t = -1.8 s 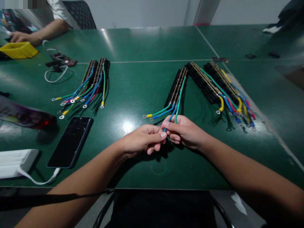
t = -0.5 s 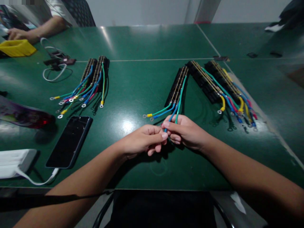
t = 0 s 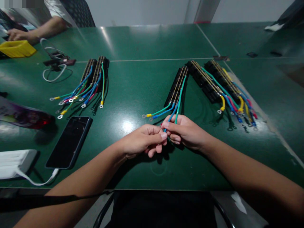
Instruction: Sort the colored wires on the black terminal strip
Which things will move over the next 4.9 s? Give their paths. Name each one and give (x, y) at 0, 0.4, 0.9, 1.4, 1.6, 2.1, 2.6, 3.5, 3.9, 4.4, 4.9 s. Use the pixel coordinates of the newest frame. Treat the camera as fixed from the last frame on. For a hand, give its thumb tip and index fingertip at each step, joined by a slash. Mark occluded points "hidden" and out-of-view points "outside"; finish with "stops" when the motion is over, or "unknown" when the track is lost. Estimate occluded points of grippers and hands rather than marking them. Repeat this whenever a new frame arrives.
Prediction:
left hand: (170, 134)/(165, 144) (170, 134)/(163, 143) (169, 134)/(160, 142) (170, 133)/(160, 142) (170, 134)/(162, 142) (171, 137)/(162, 144) (169, 137)/(163, 144) (168, 135)/(160, 141) (169, 146)/(158, 134) (161, 131)/(156, 135) (160, 132)/(154, 133)

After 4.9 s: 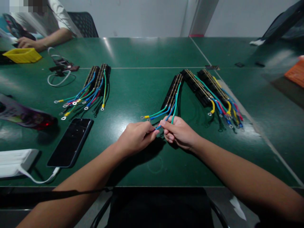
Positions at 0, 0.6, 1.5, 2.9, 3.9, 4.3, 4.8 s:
left hand: (157, 132)/(152, 133) (156, 131)/(151, 134) (156, 131)/(152, 134) (157, 131)/(152, 134) (162, 146)/(162, 139) (168, 140)/(163, 138) (166, 141)/(160, 137)
right hand: (159, 121)/(164, 126) (159, 124)/(162, 126) (159, 125)/(161, 126) (158, 126)/(161, 127) (158, 124)/(162, 130) (154, 130)/(159, 135) (156, 127)/(159, 133)

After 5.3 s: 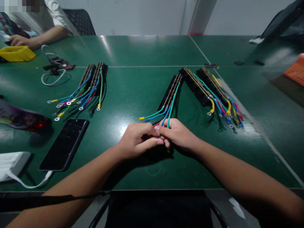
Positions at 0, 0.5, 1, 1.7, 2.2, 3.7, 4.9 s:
left hand: (162, 140)/(157, 139) (164, 137)/(157, 139) (161, 129)/(153, 135) (160, 141)/(153, 142) (160, 142)/(156, 145) (161, 133)/(163, 139) (164, 135)/(160, 141)
right hand: (154, 128)/(156, 135) (152, 130)/(159, 138) (153, 130)/(158, 134) (157, 124)/(163, 131) (159, 122)/(166, 129) (159, 123)/(164, 132) (157, 124)/(157, 129)

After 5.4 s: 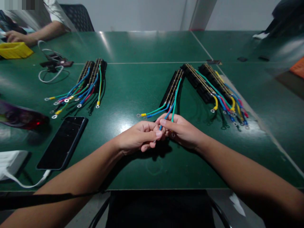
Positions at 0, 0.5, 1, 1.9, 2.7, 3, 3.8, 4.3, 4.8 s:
left hand: (166, 134)/(159, 139) (166, 134)/(165, 140) (166, 133)/(164, 140) (168, 135)/(160, 140) (168, 142)/(154, 139) (163, 136)/(155, 136) (159, 131)/(153, 134) (159, 131)/(155, 133) (159, 127)/(154, 133)
right hand: (159, 121)/(157, 125) (159, 123)/(162, 128) (159, 123)/(162, 129) (160, 123)/(163, 127) (158, 122)/(165, 126) (158, 120)/(165, 126) (157, 121)/(164, 124) (159, 121)/(159, 124) (160, 121)/(158, 123)

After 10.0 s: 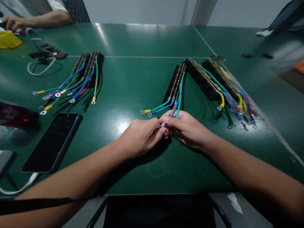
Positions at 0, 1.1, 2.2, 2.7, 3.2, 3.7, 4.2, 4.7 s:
left hand: (163, 130)/(161, 131) (164, 130)/(161, 132) (163, 129)/(161, 132) (164, 129)/(161, 133) (165, 132)/(158, 135) (164, 127)/(163, 140) (166, 126)/(163, 137) (168, 126)/(164, 138)

